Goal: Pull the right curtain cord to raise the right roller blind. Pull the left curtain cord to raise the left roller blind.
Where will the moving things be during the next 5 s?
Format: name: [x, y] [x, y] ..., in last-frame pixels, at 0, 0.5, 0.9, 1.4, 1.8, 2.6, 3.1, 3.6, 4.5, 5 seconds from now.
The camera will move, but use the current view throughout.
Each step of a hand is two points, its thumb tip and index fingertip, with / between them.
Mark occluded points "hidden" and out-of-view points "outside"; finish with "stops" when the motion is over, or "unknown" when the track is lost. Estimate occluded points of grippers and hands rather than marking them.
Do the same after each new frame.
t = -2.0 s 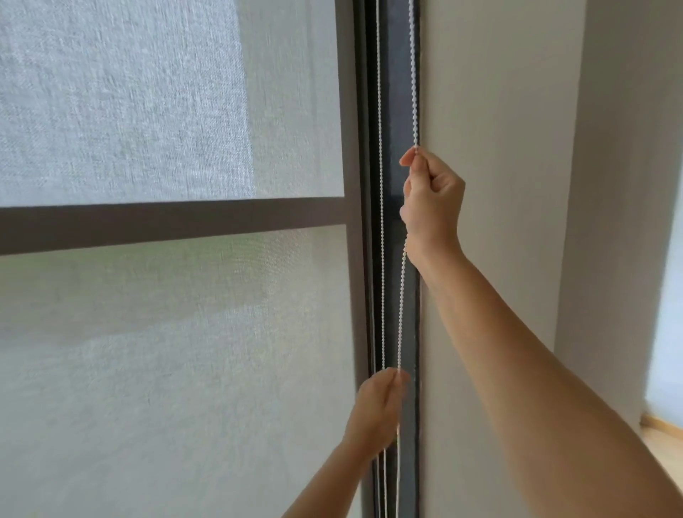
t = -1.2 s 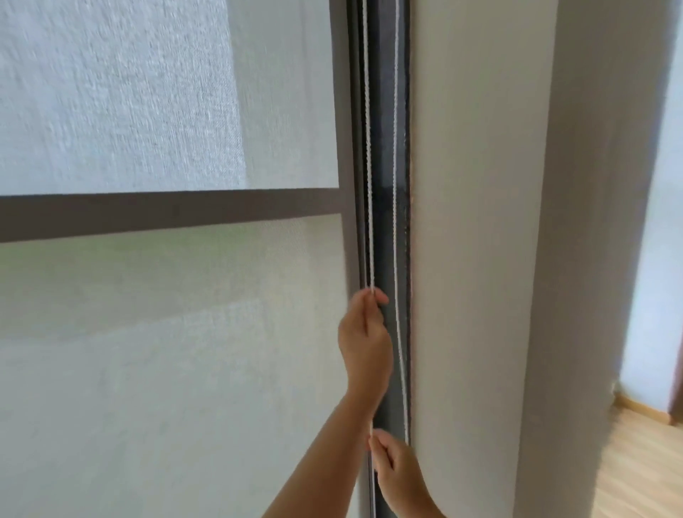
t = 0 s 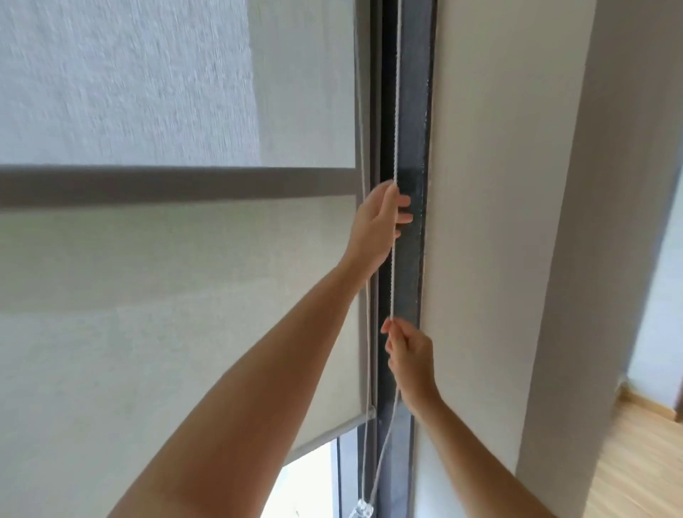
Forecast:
white beaded cord loop: [393, 278] [394, 256] [418, 249] [410, 209] [384, 309] [416, 246] [423, 255] [430, 249] [370, 256] hidden
gray woven roller blind: [181, 240] [175, 217] [167, 185] [176, 155] [187, 128] [165, 70] [171, 69] outside stops
left hand: [395, 186]/[405, 187] [386, 295]/[400, 310] [398, 405]/[411, 406] [371, 235]/[386, 235] [381, 190]/[401, 196] [401, 349]/[418, 361] [415, 350]/[434, 361] [425, 335]/[442, 349] [74, 330]/[60, 284] unknown
right hand: [391, 325]/[380, 339] [403, 328]/[383, 321] [422, 93]/[403, 83] [405, 226]/[394, 234] [383, 346]/[374, 360] [423, 112]/[412, 108] [430, 125]/[416, 122] [432, 124]/[413, 124] [213, 227]/[216, 172] outside

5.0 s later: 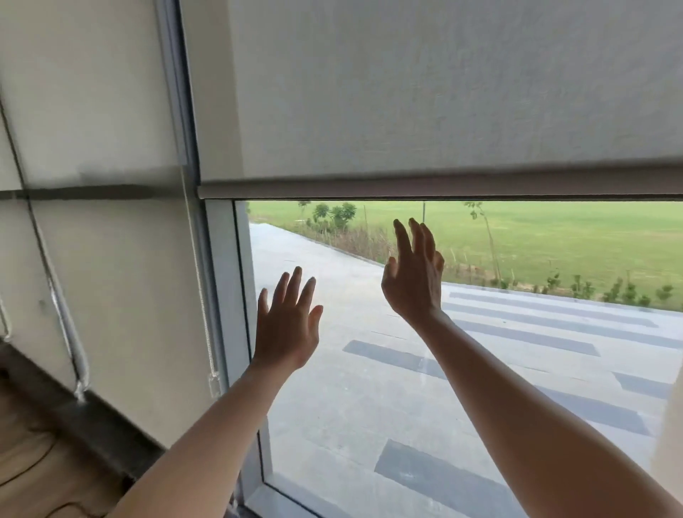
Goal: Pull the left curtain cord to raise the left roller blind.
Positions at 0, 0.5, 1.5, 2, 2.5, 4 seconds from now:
beaded cord loop with clear weight: [200, 278] [200, 278] [108, 221] [90, 232] [47, 225] [94, 238]
gray fabric roller blind: [107, 214] [107, 214] [107, 214] [107, 214] [107, 214] [122, 230]
left hand: [317, 307]/[311, 280] [204, 277]/[198, 266] [180, 245]/[180, 249] [175, 283]/[182, 285] [144, 177]/[137, 175] [145, 194]/[159, 195]
right hand: [394, 262]/[399, 222] [253, 246]/[253, 223] [180, 212]/[179, 219] [151, 173]/[138, 175] [132, 183]/[118, 187] [175, 282]/[159, 283]

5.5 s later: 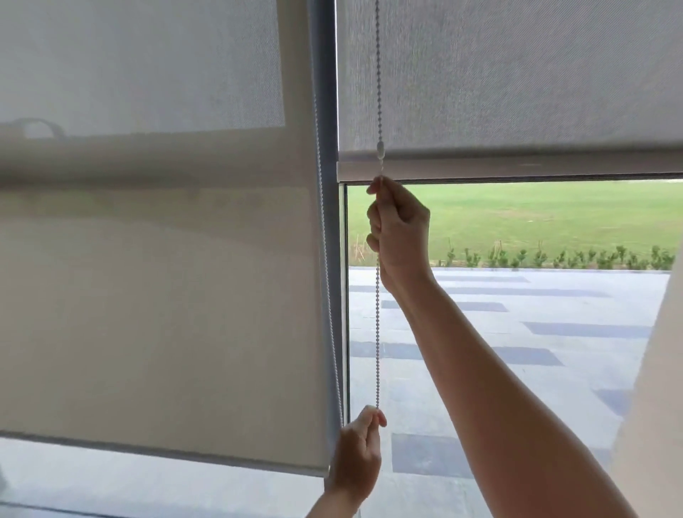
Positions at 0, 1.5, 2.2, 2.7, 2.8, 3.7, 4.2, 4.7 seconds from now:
beaded cord loop with clear weight: [378, 288] [387, 263] [412, 235] [386, 265] [381, 278] [408, 239] [410, 250] [417, 260]
gray fabric roller blind: [160, 230] [162, 156] [156, 131] [158, 116] [159, 115] [144, 77] [142, 66] [146, 67]
left hand: [372, 421]/[385, 428] [383, 432]/[391, 445] [389, 334]/[398, 305] [386, 129]/[396, 126] [371, 139]/[393, 138] [396, 280]/[415, 295] [399, 301]/[418, 316] [409, 311]/[429, 325]
right hand: [378, 192]/[367, 193] [383, 110]/[363, 102] [407, 260]/[396, 264] [386, 323]/[374, 335] [383, 337]/[370, 347] [410, 78]/[395, 73] [408, 117]/[395, 112] [417, 129]/[404, 128]

